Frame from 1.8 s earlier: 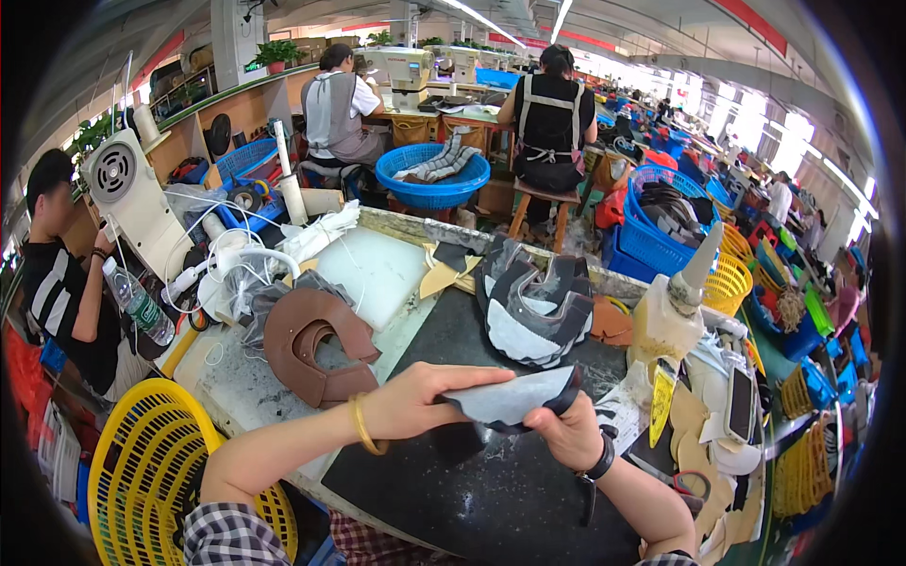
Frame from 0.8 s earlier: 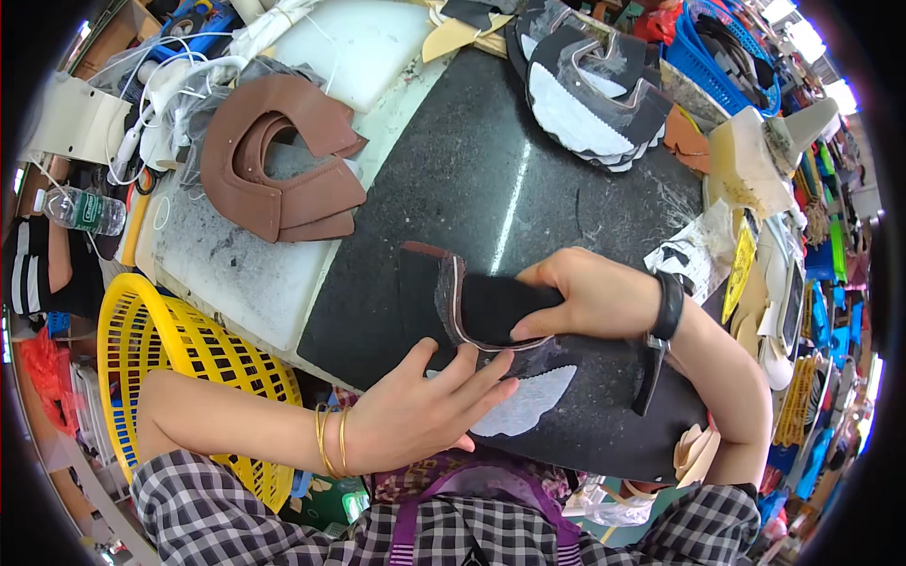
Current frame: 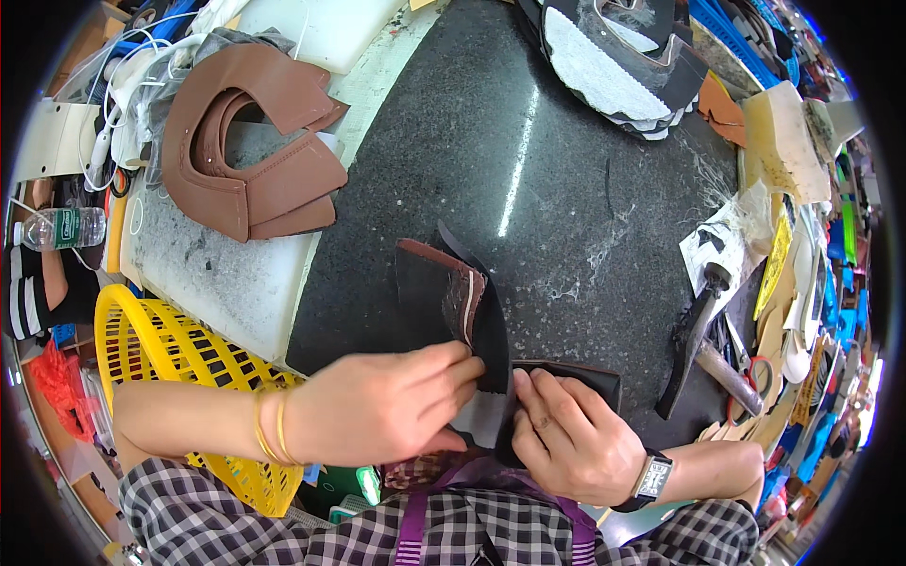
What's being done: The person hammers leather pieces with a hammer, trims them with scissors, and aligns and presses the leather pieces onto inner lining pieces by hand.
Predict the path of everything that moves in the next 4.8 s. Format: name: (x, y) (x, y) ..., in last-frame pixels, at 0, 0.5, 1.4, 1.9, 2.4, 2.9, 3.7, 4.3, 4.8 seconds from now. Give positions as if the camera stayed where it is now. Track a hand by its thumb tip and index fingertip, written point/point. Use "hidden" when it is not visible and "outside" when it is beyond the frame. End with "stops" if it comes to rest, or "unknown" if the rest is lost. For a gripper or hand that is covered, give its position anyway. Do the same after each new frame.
brown U-shaped leather upper with black lining: (488, 389) (575, 395) (554, 416) (554, 407) (553, 405) (558, 409) (555, 409) (508, 356) (473, 322)
left hand: (447, 437)/(454, 378) (492, 396)/(485, 373) (492, 389)/(478, 376) (470, 378)/(496, 359) (451, 385)/(473, 367) (453, 421)/(500, 401) (490, 410)/(528, 391) (485, 401)/(518, 355) (434, 418)/(483, 392)
right hand: (536, 435)/(536, 410) (637, 408)/(614, 377) (575, 430)/(577, 400) (540, 434)/(545, 416) (517, 449)/(532, 442) (529, 445)/(523, 422) (617, 490)/(602, 474) (556, 431)/(539, 398) (569, 449)/(545, 420)

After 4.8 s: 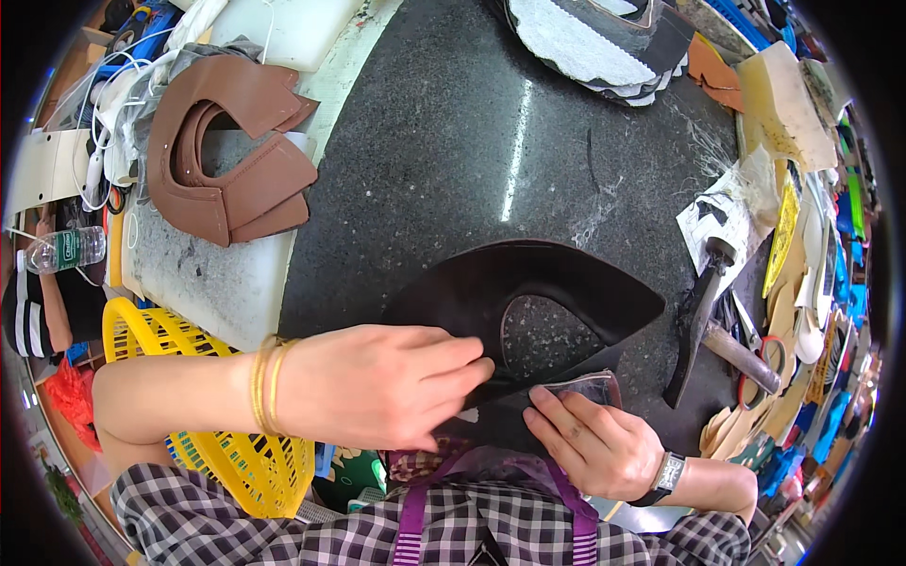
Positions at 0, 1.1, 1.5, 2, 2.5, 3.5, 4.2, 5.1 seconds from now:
brown U-shaped leather upper with black lining: (460, 311) (459, 317) (453, 319) (458, 318) (455, 314) (485, 282) (487, 243) (460, 280)
black-headed hammer with wooden handle: (699, 323) (699, 323) (699, 323) (699, 323) (699, 323) (694, 315) (665, 278) (639, 367)
left hand: (423, 413)/(472, 384) (480, 429)/(523, 413) (486, 440)/(512, 420) (496, 440)/(509, 427) (451, 444)/(523, 421) (478, 255)/(454, 186) (481, 231)/(480, 141) (422, 287)/(468, 237)
right hand: (568, 441)/(541, 412) (603, 402)/(594, 386) (601, 415)/(593, 408) (627, 402)/(613, 378) (595, 445)/(568, 412) (707, 366)/(722, 314) (657, 323)/(672, 295) (602, 390)/(617, 361)

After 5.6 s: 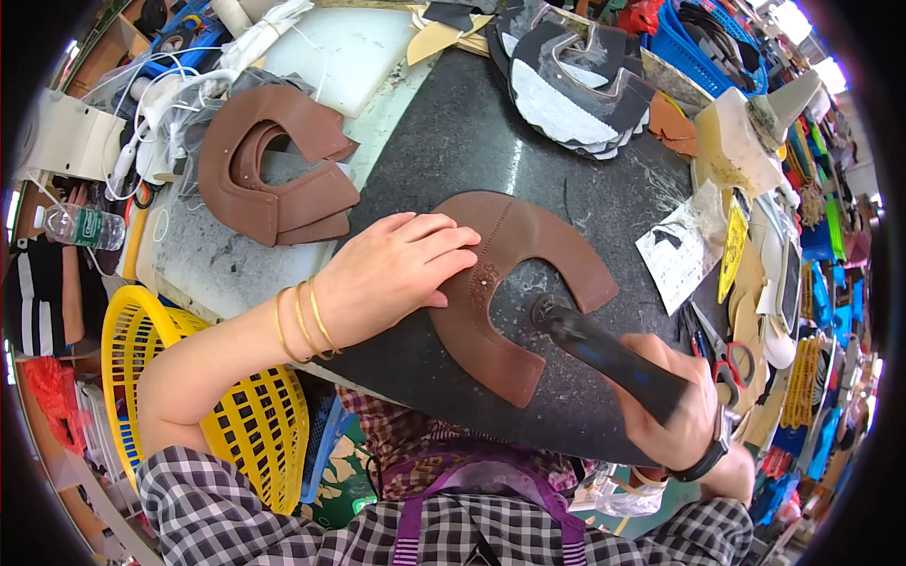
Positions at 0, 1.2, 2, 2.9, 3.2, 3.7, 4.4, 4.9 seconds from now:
brown U-shaped leather upper with black lining: (478, 272) (484, 255) (230, 174) (227, 145) stops
brown U-shaped leather upper with black lining: (569, 96) (569, 96) (569, 96) (592, 173) (592, 225) (558, 256) (503, 356) (505, 347)
black-headed hammer with wooden handle: (609, 357) (561, 318) (667, 311) (669, 337) stops
left hand: (429, 304)/(469, 260) (448, 304)/(471, 273) (261, 134)/(262, 94) (594, 187)/(581, 151) (562, 311)/(593, 193) (484, 273)/(505, 240) (468, 443)/(503, 366) (473, 443)/(506, 371)
right hand: (603, 386)/(611, 369) (577, 343)/(604, 330) (689, 334)/(705, 300) (591, 223)/(570, 210) (565, 279)/(566, 243) (528, 330)/(543, 271) (512, 349)/(513, 299) (537, 310)/(536, 297)

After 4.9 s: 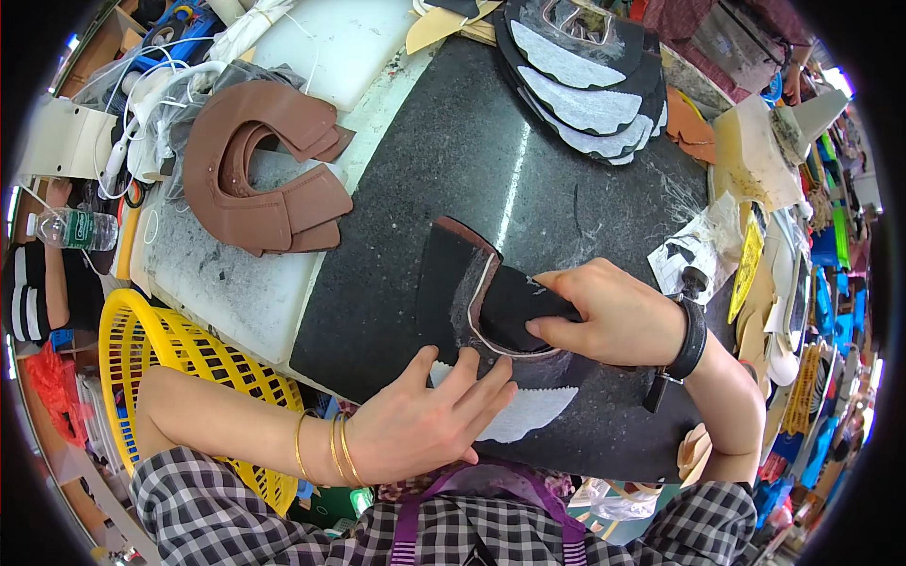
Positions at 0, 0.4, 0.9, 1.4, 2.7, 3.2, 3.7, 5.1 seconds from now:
brown U-shaped leather upper with black lining: (503, 368) (513, 363) (522, 379) (519, 360) (567, 404) (561, 418) (541, 408) (544, 404)
left hand: (467, 458)/(503, 388) (483, 458)/(524, 383) (506, 439)/(521, 369) (480, 444)/(507, 377) (485, 401)/(486, 383) (472, 365)/(448, 360) (490, 379)/(436, 407) (440, 419)/(454, 408)
right hand: (537, 330)/(537, 314) (542, 333)/(538, 302) (551, 336)/(550, 309) (556, 361)/(549, 332) (613, 432)/(601, 402) (567, 435)/(570, 411) (539, 436)/(545, 420) (520, 456)/(527, 444)

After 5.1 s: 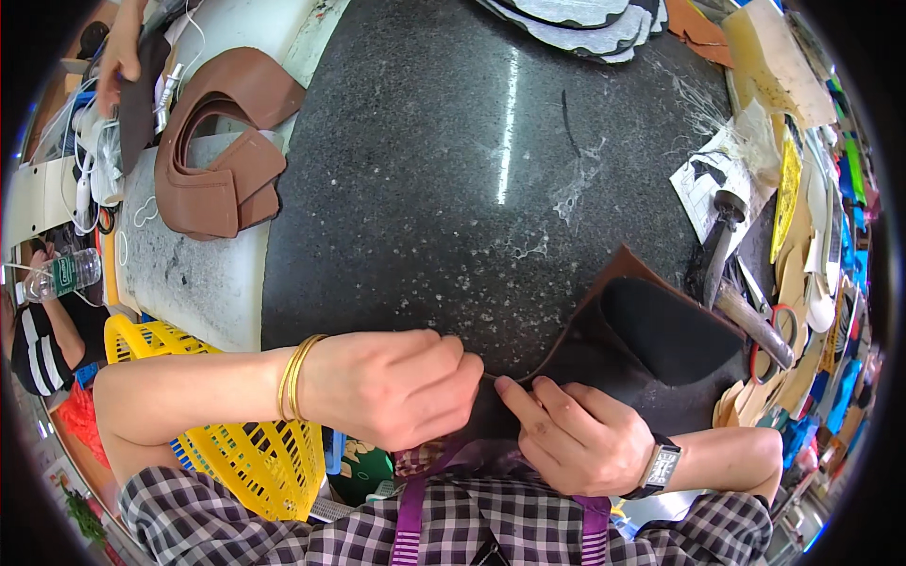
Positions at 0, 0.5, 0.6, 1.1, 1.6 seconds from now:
brown U-shaped leather upper with black lining: (545, 389) (525, 391) (518, 388) (524, 396) (547, 370)
left hand: (432, 400)/(444, 387) (398, 384)/(432, 365) (364, 370)/(409, 346) (427, 421)/(462, 386) (440, 428)/(483, 393)
right hand: (529, 435)/(538, 419) (520, 441)/(536, 429) (518, 437)/(534, 426) (546, 445)/(521, 408) (546, 441)/(521, 392)

